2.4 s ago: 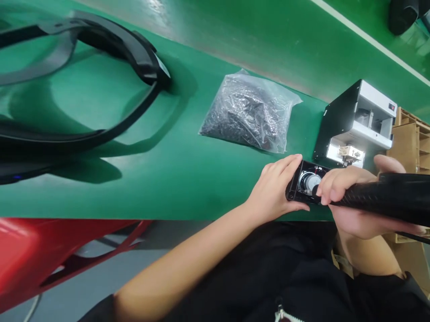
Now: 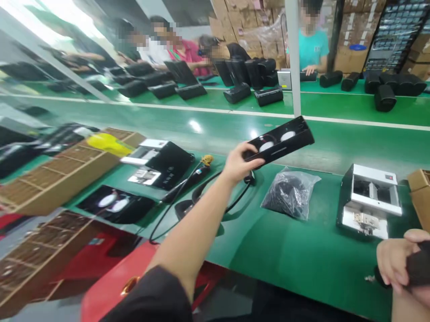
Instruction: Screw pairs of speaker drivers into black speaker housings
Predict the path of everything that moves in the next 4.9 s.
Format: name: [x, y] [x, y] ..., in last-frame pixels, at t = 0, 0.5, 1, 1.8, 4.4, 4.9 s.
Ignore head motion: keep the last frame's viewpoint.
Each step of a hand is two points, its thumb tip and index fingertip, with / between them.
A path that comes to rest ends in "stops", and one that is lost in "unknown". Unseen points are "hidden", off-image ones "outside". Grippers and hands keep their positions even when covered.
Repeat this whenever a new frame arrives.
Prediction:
black speaker housing with two drivers: [279, 142] [313, 124] [355, 126] stops
black electric screwdriver: [378, 247] [390, 236] [407, 222] outside [403, 218] [403, 218]
black speaker housing: hidden hidden hidden hidden [305, 237] [324, 227]
left hand: [266, 158]/[257, 154] [306, 122]/[303, 119] unknown

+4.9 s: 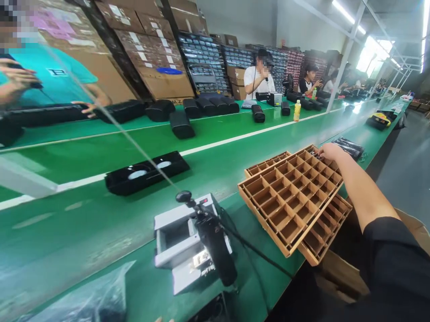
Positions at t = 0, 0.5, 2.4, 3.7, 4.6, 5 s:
black speaker housing: [202, 312] hidden outside outside outside outside
right hand: [316, 157]/[316, 152] [315, 150]/[314, 148] outside/[278, 311] outside outside outside

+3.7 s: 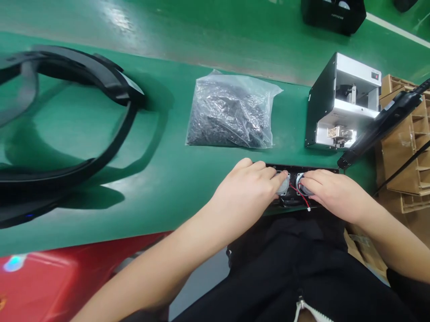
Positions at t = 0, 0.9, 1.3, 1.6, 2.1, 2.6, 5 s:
round silver speaker driver: [282, 183] [279, 184] [277, 183] [276, 183] [276, 183] [271, 184] hidden
cardboard divider tray: [408, 139] [408, 139] [408, 139] [408, 139] [408, 139] [408, 139] outside
right hand: [312, 192]/[302, 187] [312, 191]/[300, 183] [312, 191]/[301, 183] [312, 190]/[301, 184] [311, 190]/[301, 183] [311, 188]/[301, 183] outside

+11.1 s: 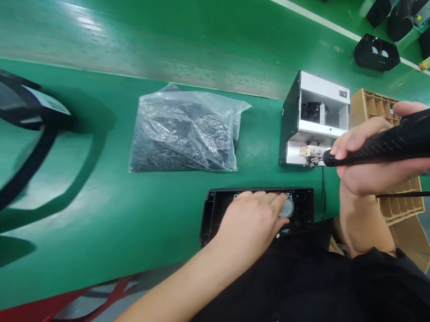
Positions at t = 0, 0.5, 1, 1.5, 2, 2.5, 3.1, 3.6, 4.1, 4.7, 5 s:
black electric screwdriver: [386, 145] [379, 143] [380, 143] [385, 149] [371, 235] [354, 234] [351, 232] [352, 278] [366, 300] [388, 138] [380, 138]
left hand: [280, 218]/[281, 201] [280, 219]/[281, 202] [280, 216]/[281, 202] [280, 214]/[283, 200] [278, 216]/[282, 205] [279, 218]/[282, 206] [279, 218]/[281, 206] [281, 219]/[283, 205] [280, 219]/[282, 207] [274, 228]/[272, 220] [275, 228]/[274, 219]
right hand: outside/[394, 106] outside/[391, 104] outside/[391, 105] outside/[388, 99] outside/[386, 213] outside/[356, 209] outside/[352, 204] [337, 256]/[345, 256] outside/[335, 265] outside/[399, 98] outside/[392, 98]

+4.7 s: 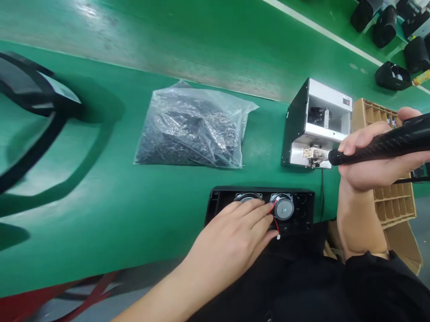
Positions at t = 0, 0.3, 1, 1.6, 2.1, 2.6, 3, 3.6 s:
black electric screwdriver: [388, 143] [381, 143] [344, 224] [311, 199] [313, 202] [318, 202] [323, 198] [319, 201]
left hand: [276, 226]/[273, 218] [277, 225]/[276, 217] [273, 236]/[277, 230] [273, 236]/[278, 227] [273, 236]/[277, 229] [275, 237]/[277, 233] stops

